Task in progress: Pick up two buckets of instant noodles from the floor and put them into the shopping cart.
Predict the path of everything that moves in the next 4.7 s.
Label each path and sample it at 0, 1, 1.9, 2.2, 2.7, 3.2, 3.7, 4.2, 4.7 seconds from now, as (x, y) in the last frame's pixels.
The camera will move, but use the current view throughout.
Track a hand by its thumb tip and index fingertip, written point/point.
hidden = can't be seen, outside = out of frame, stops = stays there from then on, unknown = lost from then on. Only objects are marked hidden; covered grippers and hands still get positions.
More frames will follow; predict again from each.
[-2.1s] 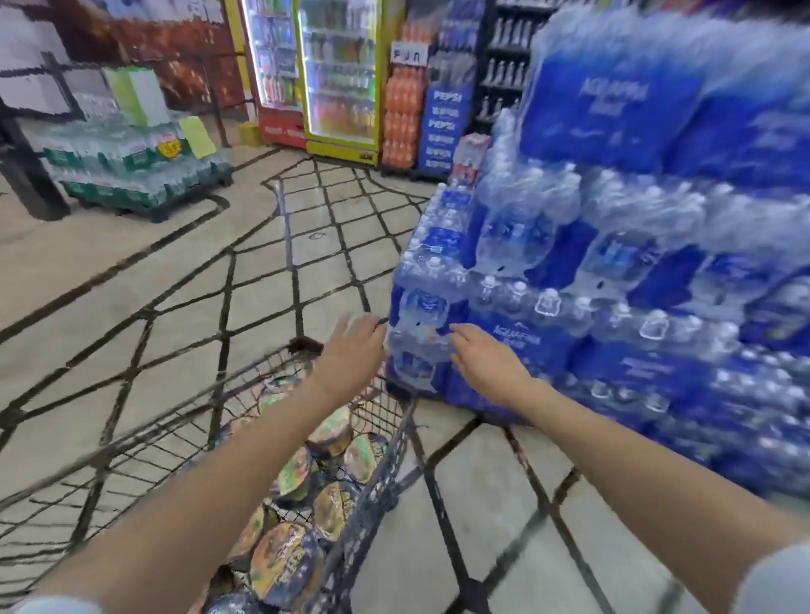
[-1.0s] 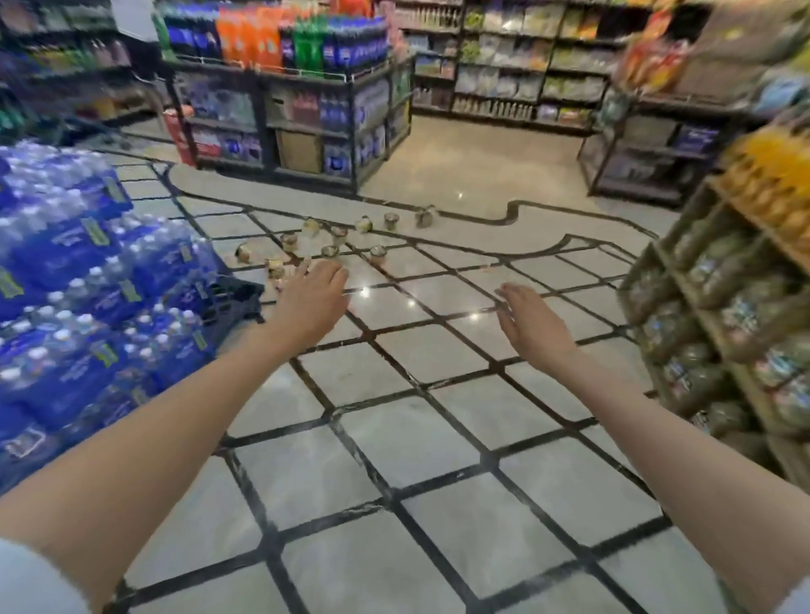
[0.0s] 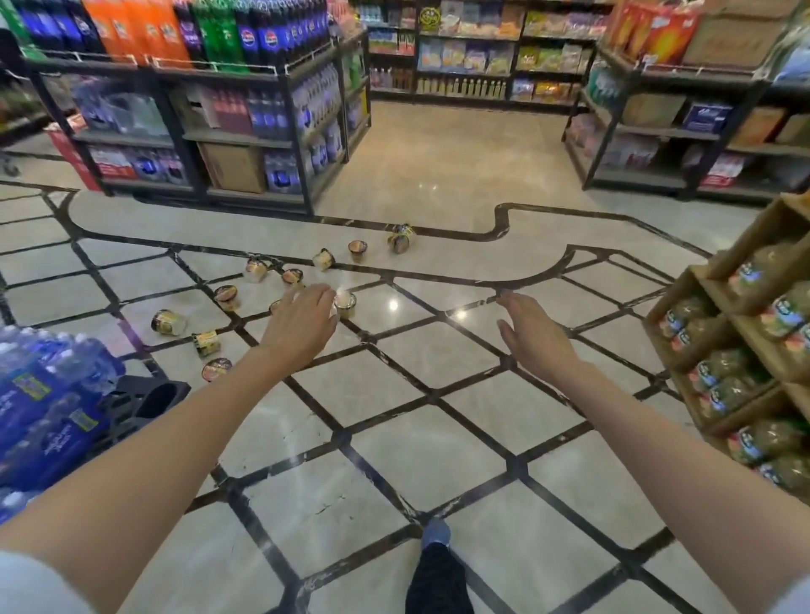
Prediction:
yellow noodle bucket with red label: (399, 242) (399, 242) (399, 242) (399, 242) (399, 242) (396, 241) (392, 244) (396, 244) (392, 217)
yellow noodle bucket with green label: (406, 234) (406, 234) (406, 234) (406, 234) (406, 234) (404, 234) (409, 231) (410, 231) (411, 212)
left hand: (335, 312)/(332, 289) (399, 144)/(394, 138) (398, 111)/(393, 104) (393, 146)/(387, 143) (394, 223)/(383, 225) (397, 236)/(384, 242) (388, 236)/(385, 251) (400, 248)/(388, 238) (398, 214)/(387, 223)
right hand: (502, 319)/(501, 295) (472, 140)/(472, 133) (447, 105)/(445, 102) (432, 135)/(429, 134) (411, 217)/(412, 214) (402, 233)/(405, 233) (407, 232)/(410, 229) (408, 232)/(412, 227) (407, 215)/(412, 211)

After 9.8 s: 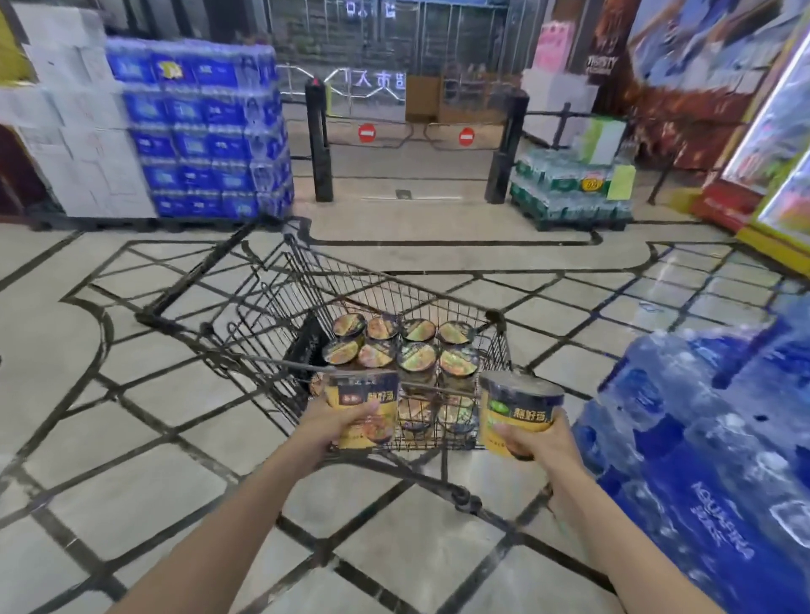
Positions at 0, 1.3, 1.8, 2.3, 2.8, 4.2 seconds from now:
yellow noodle bucket with red label: (361, 408) (414, 364) (416, 374) (416, 378) (416, 395) (414, 393)
yellow noodle bucket with green label: (518, 414) (458, 373) (460, 377) (461, 385) (464, 400) (457, 398)
left hand: (381, 403)/(363, 401) (416, 351)/(409, 364) (413, 363)/(407, 374) (413, 373)/(411, 358) (400, 388)/(412, 368) (401, 399)/(406, 367)
right hand: (496, 428)/(530, 408) (453, 375)/(459, 380) (464, 371)/(463, 381) (462, 380)/(463, 384) (471, 401)/(470, 389) (464, 408)/(467, 376)

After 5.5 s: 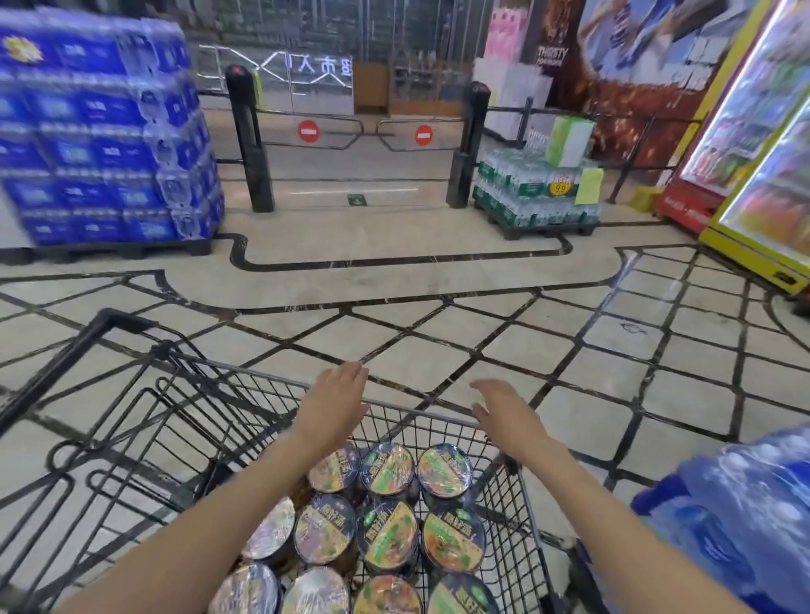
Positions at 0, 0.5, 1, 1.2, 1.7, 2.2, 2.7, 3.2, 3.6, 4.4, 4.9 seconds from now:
left hand: (373, 395)/(369, 355) (417, 377)/(418, 347) outside outside unknown
right hand: (476, 401)/(470, 378) (546, 387)/(537, 371) outside unknown

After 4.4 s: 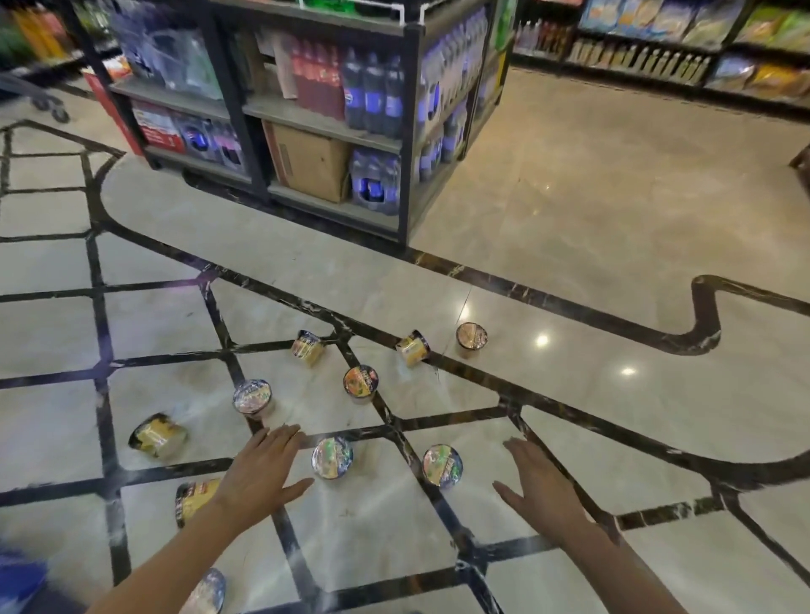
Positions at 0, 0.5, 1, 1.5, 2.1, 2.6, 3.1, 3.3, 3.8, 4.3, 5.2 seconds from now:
yellow noodle bucket with green label: (333, 458) (333, 458) (339, 458) (355, 446) (336, 388) (304, 318) outside outside hidden hidden hidden
yellow noodle bucket with green label: (442, 466) (442, 466) (440, 466) (435, 452) (453, 398) (479, 322) (227, 251) outside hidden hidden hidden
left hand: (303, 505)/(295, 455) (325, 488)/(307, 442) (346, 485)/(326, 447) (365, 458)/(342, 439) (350, 384)/(327, 377) (308, 286)/(296, 304) outside unknown
right hand: (490, 481)/(502, 439) (435, 489)/(456, 458) (427, 489)/(453, 457) (422, 468)/(448, 445) (438, 404)/(463, 385) (466, 311)/(478, 306) (191, 243)/(231, 244) outside unknown

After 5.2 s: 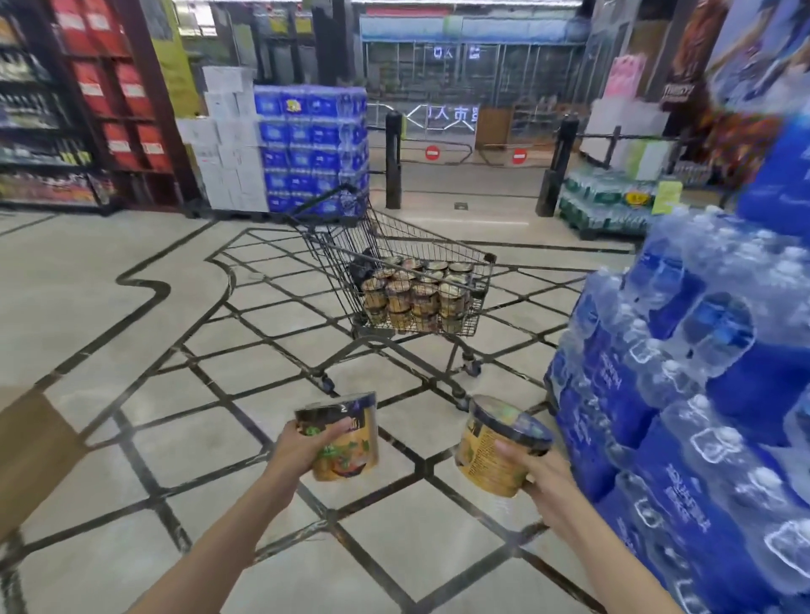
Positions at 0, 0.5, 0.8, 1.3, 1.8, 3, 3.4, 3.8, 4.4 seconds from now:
yellow noodle bucket with green label: (338, 436) (333, 269) (351, 244) (371, 207) (378, 211) (388, 245) (390, 244) (391, 242) (392, 219)
yellow noodle bucket with green label: (501, 444) (431, 286) (421, 239) (416, 206) (410, 211) (409, 241) (410, 241) (411, 237) (407, 223)
left hand: (354, 424)/(344, 420) (343, 266)/(336, 280) (361, 244)/(349, 252) (379, 210)/(362, 217) (384, 218)/(373, 219) (393, 253)/(380, 250) (395, 253)/(383, 248) (396, 252)/(384, 247) (402, 209)/(402, 204)
right hand: (494, 454)/(505, 421) (428, 297)/(443, 292) (419, 247)/(432, 254) (410, 211)/(427, 218) (403, 223)/(422, 223) (399, 253)/(420, 249) (400, 254)/(421, 249) (401, 249)/(421, 245) (421, 211)/(428, 209)

